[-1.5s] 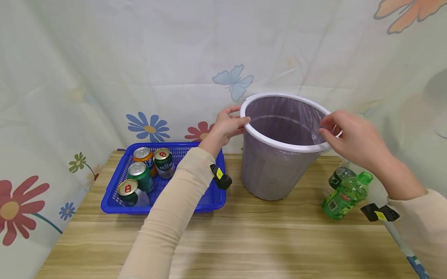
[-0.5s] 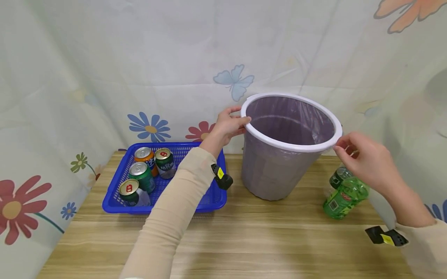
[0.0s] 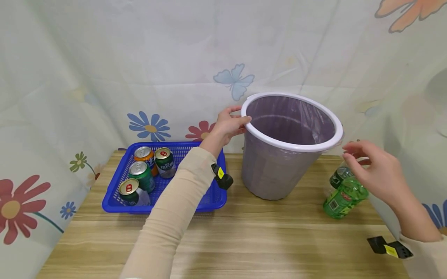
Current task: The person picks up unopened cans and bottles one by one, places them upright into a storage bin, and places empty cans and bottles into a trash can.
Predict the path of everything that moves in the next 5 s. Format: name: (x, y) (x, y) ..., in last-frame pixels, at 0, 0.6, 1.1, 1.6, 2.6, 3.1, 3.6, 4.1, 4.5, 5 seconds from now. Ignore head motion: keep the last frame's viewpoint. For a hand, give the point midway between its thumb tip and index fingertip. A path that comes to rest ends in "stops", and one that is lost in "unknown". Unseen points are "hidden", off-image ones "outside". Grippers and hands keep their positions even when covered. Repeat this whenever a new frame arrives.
right hand: (344, 153) (357, 156) (371, 159) (377, 163) (369, 178) (363, 189) (360, 191) (352, 192) stops

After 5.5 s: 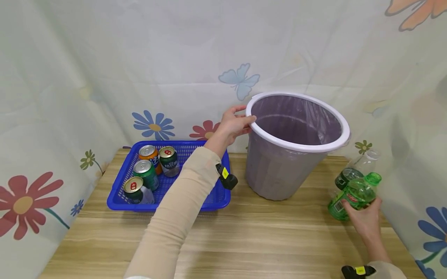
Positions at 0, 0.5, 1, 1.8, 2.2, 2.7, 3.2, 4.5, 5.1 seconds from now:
green plastic bottle: (354, 196) (357, 195) (361, 194) (366, 189) (370, 183) (375, 178) (381, 172) (390, 148) (389, 138)
right hand: (357, 195) (358, 193) (362, 191) (363, 184) (364, 179) (367, 174) (370, 168) (379, 149) (377, 141)

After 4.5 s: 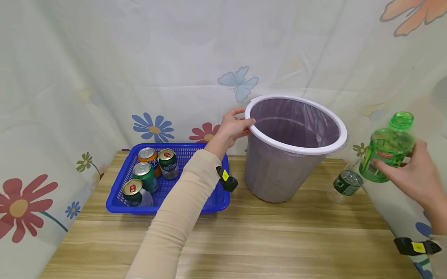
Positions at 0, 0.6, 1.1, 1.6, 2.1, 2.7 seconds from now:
green plastic bottle: (387, 150) (385, 140) (380, 129) (375, 120) (367, 110) (357, 97)
right hand: (376, 151) (374, 142) (368, 132) (365, 126) (359, 118) (348, 105)

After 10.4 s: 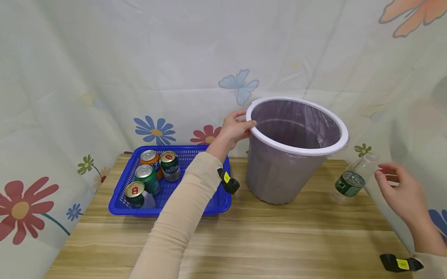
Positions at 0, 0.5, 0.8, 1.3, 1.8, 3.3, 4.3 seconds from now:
right hand: (376, 168) (380, 172) (378, 172) (372, 174) (367, 174) (358, 175) (354, 176)

